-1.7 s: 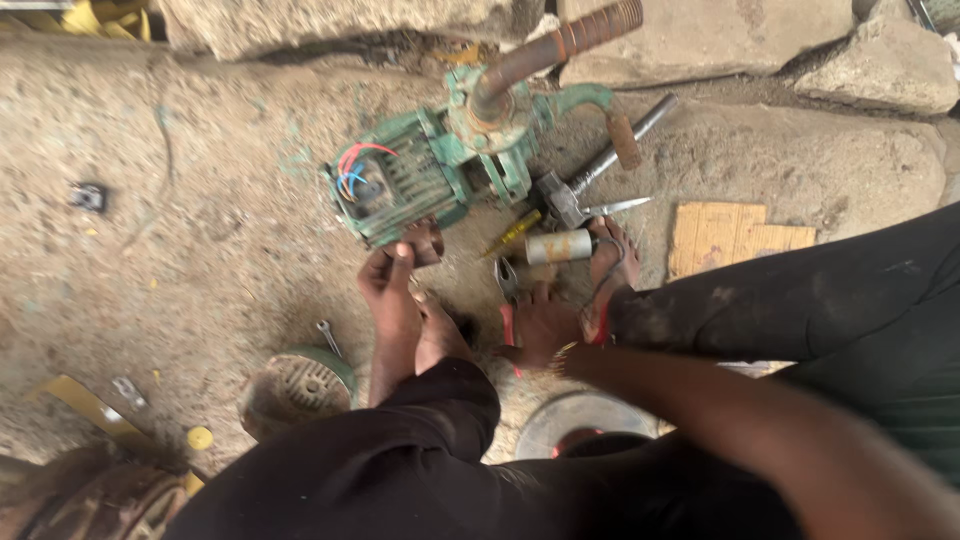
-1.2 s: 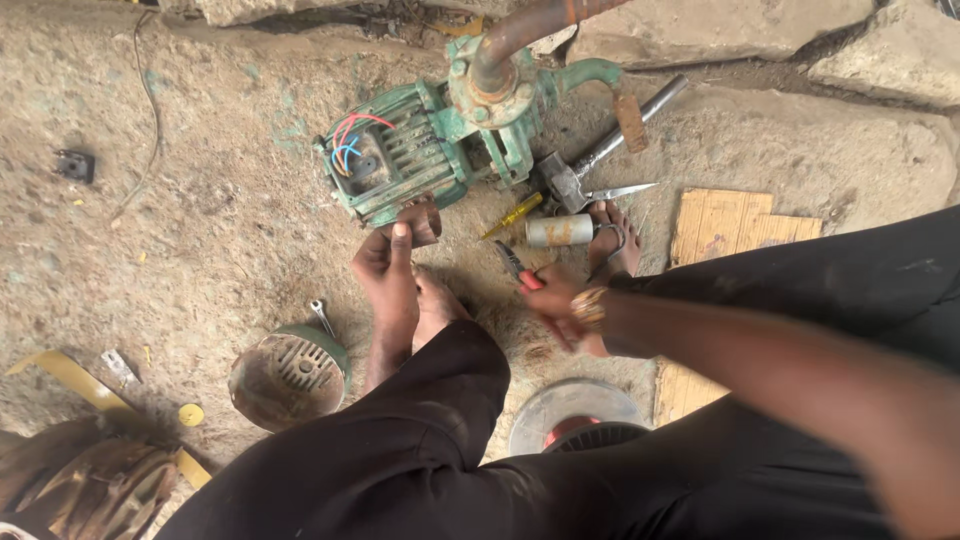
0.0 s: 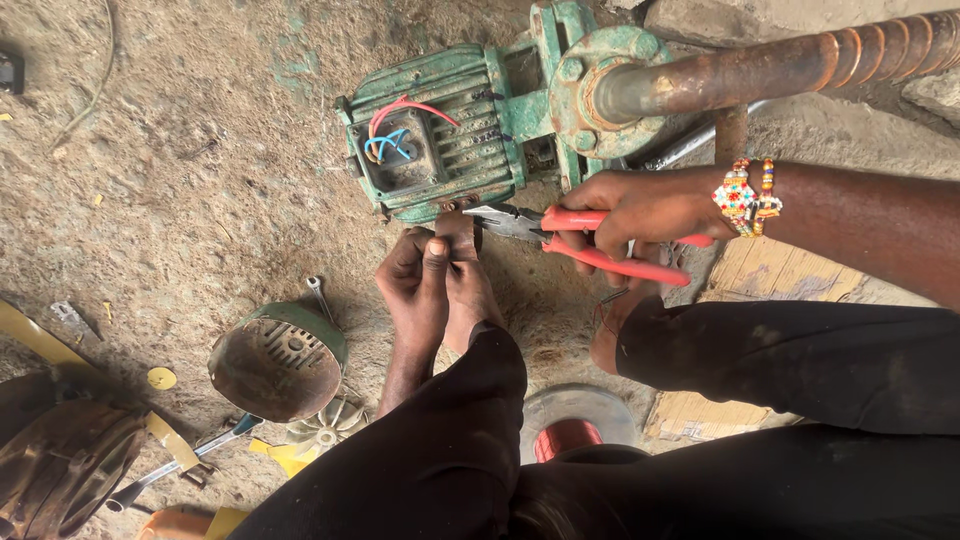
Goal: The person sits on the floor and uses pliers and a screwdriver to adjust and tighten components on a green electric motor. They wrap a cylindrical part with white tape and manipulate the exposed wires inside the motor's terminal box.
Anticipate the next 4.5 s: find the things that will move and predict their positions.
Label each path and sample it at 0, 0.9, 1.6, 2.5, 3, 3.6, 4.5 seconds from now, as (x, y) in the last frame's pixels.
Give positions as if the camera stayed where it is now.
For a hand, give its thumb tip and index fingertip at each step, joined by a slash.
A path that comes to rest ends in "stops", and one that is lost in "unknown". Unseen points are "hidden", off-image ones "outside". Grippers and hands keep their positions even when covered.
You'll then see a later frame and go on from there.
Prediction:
red-handled pliers: (558, 233) (557, 238) (534, 301) (525, 310) (535, 346) stops
white cylindrical capacitor with cable: hidden hidden hidden hidden (581, 251) (527, 244) (518, 241)
left hand: (440, 240)/(447, 261) (436, 239)/(446, 260) (442, 236)/(454, 247) (435, 257)/(442, 249) (437, 259)/(445, 256) (438, 256)/(443, 248) (447, 259)/(448, 240)
right hand: (597, 266)/(590, 258) (596, 276)/(593, 278) (588, 299)/(570, 267) (589, 280)/(560, 267) (592, 279)/(596, 237) (526, 278)/(541, 214) (532, 281)/(513, 226)

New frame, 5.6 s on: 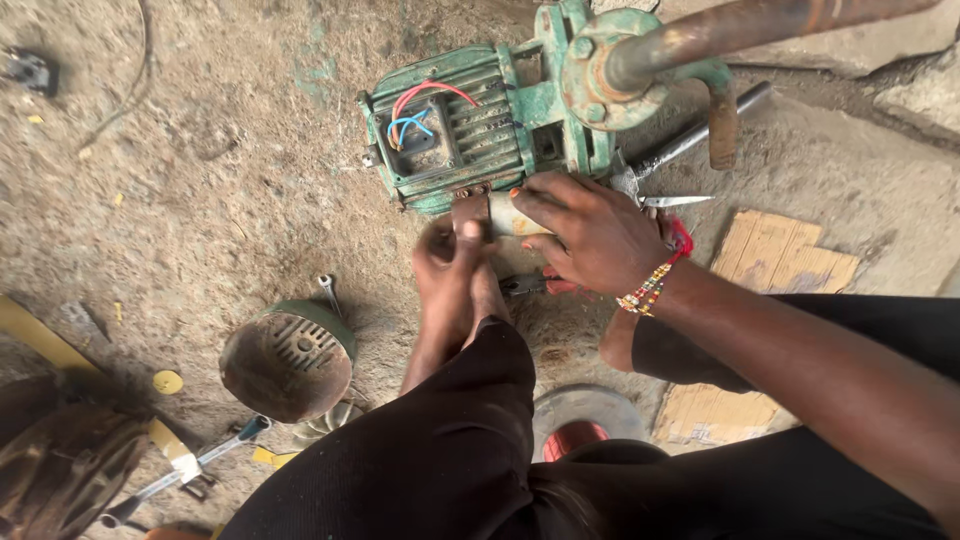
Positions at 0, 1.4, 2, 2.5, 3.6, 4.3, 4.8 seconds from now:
white cylindrical capacitor with cable: (528, 214) (740, 254) (732, 224) (705, 241) (658, 217) (627, 213) (595, 199)
left hand: (474, 222)/(471, 219) (516, 254)/(511, 258) (531, 248)/(553, 226) (538, 266)/(535, 213) (422, 228)/(431, 209) (451, 222)/(451, 204) (452, 221)/(450, 203)
right hand: (529, 245)/(520, 196) (712, 240)/(758, 229) (684, 226)/(768, 225) (677, 245)/(731, 237) (561, 200)/(556, 189) (521, 234)/(518, 230) (501, 219)/(492, 207)

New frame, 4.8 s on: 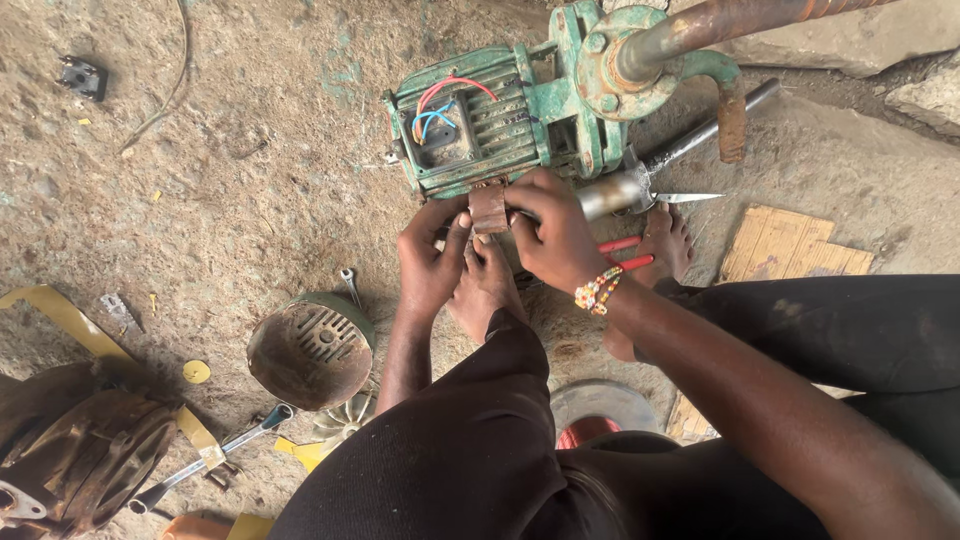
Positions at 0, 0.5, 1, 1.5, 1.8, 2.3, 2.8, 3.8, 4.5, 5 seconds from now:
white cylindrical capacitor with cable: (607, 195) (570, 186) (554, 205) (583, 204) (616, 196) (549, 208) (551, 207) (550, 208) (547, 215) (548, 207)
left hand: (468, 216)/(466, 199) (449, 216)/(454, 219) (446, 219)/(452, 231) (444, 201)/(449, 213) (408, 206)/(420, 216) (359, 244)/(355, 227) (486, 245)/(475, 188) (485, 237)/(469, 190) (494, 211)/(491, 229) (491, 207)/(503, 208)
right hand: (516, 214)/(507, 202) (579, 204)/(608, 179) (562, 207)/(598, 170) (594, 229)/(600, 183) (639, 198)/(623, 181) (566, 222)/(569, 183) (564, 231)/(557, 187) (586, 225)/(564, 188) (611, 254)/(544, 195) (603, 266)/(537, 189)

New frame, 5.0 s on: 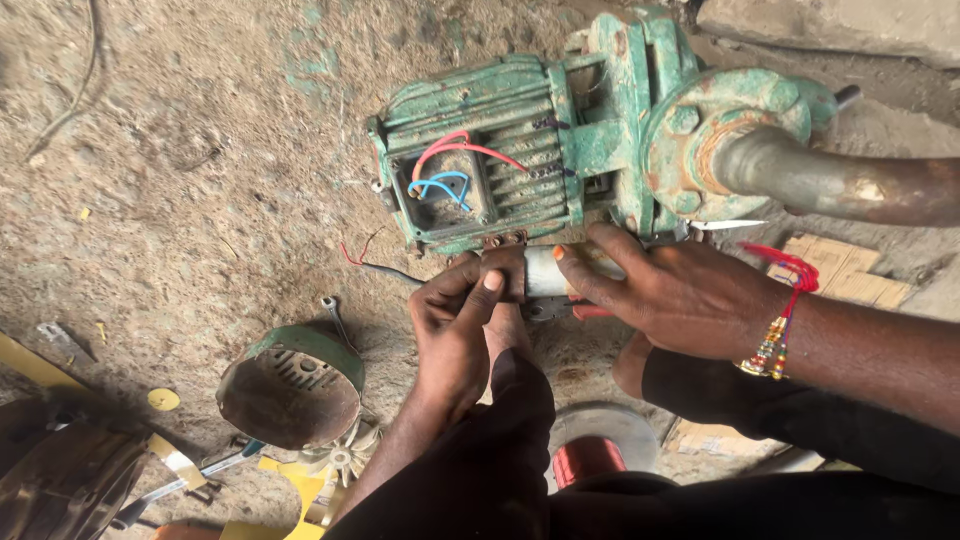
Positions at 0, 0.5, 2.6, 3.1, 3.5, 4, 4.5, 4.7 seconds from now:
left hand: (498, 278)/(513, 276) (499, 272)/(515, 268) (543, 282)/(489, 287) (527, 279)/(490, 275) (507, 272)/(484, 273) (508, 285)/(495, 272) (495, 291)/(487, 280) (499, 289)/(487, 281)
right hand: (629, 344)/(555, 251) (634, 307)/(561, 253) unknown

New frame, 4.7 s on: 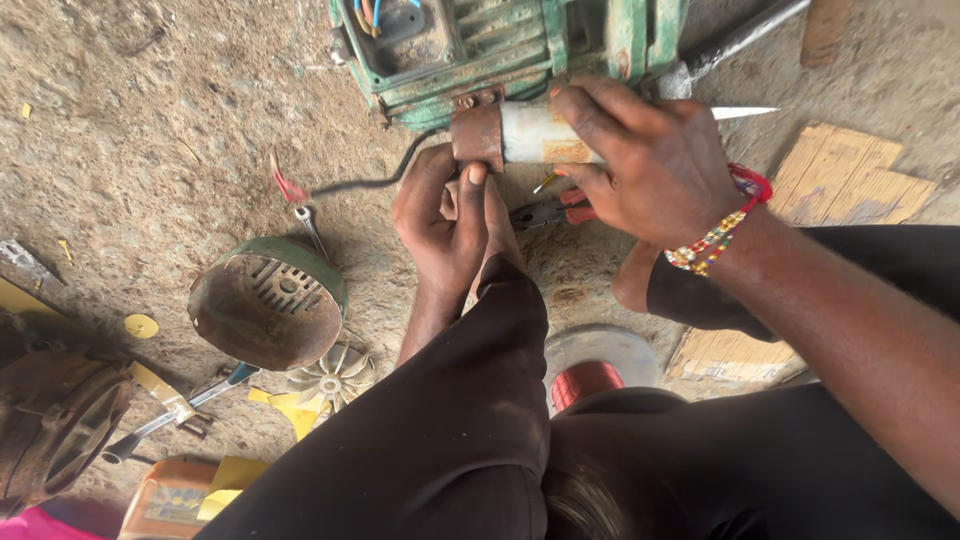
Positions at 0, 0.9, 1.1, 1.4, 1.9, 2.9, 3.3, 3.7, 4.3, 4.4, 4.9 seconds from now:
red-handled pliers: (567, 208) (567, 208) (567, 208) (567, 208) (567, 208) (575, 217) (579, 216) (612, 184) (598, 192) (597, 189) (591, 187)
white cylindrical capacitor with cable: (555, 133) (562, 136) (554, 141) (555, 135) (558, 134) (864, 3) stops
left hand: (478, 161)/(465, 155) (474, 157)/(463, 152) (470, 162)/(466, 168) (482, 167)/(482, 166) (493, 170)/(483, 168) (474, 137)/(477, 147) (475, 131)/(483, 139) (468, 131)/(481, 155) (466, 128)/(473, 159) (466, 129)/(472, 158) (471, 139)/(473, 166)
right hand: (564, 172)/(558, 93) (582, 121)/(572, 90) (582, 127)/(575, 95) (564, 157)/(541, 90) (576, 152)/(560, 110) (620, 254)/(603, 216) (603, 243)/(592, 223) (666, 229)/(609, 215) (625, 199)/(612, 220) (608, 190)/(618, 219) (639, 208)/(621, 194)

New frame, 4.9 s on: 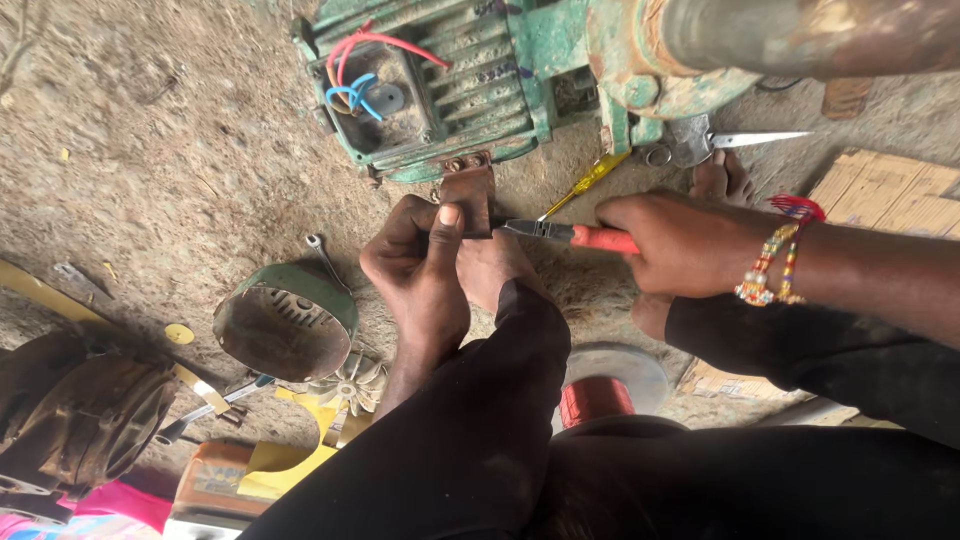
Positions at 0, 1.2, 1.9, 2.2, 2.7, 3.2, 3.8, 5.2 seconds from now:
red-handled pliers: (585, 237) (596, 252) (597, 262) (581, 265) (588, 274) (594, 264) (588, 262) (577, 189)
left hand: (453, 210)/(456, 236) (455, 179)/(448, 224) (456, 184)/(451, 230) (456, 185)/(454, 229) (456, 188)/(457, 228) (448, 199)/(462, 219) (450, 194)/(459, 213) (459, 215)/(463, 217)
right hand: (632, 266)/(615, 247) (620, 287)/(595, 243) (609, 310)/(626, 305) (598, 301)/(591, 272) (600, 319)/(617, 317) (619, 309)/(597, 310) (616, 300)/(620, 300) (621, 211)/(612, 177)

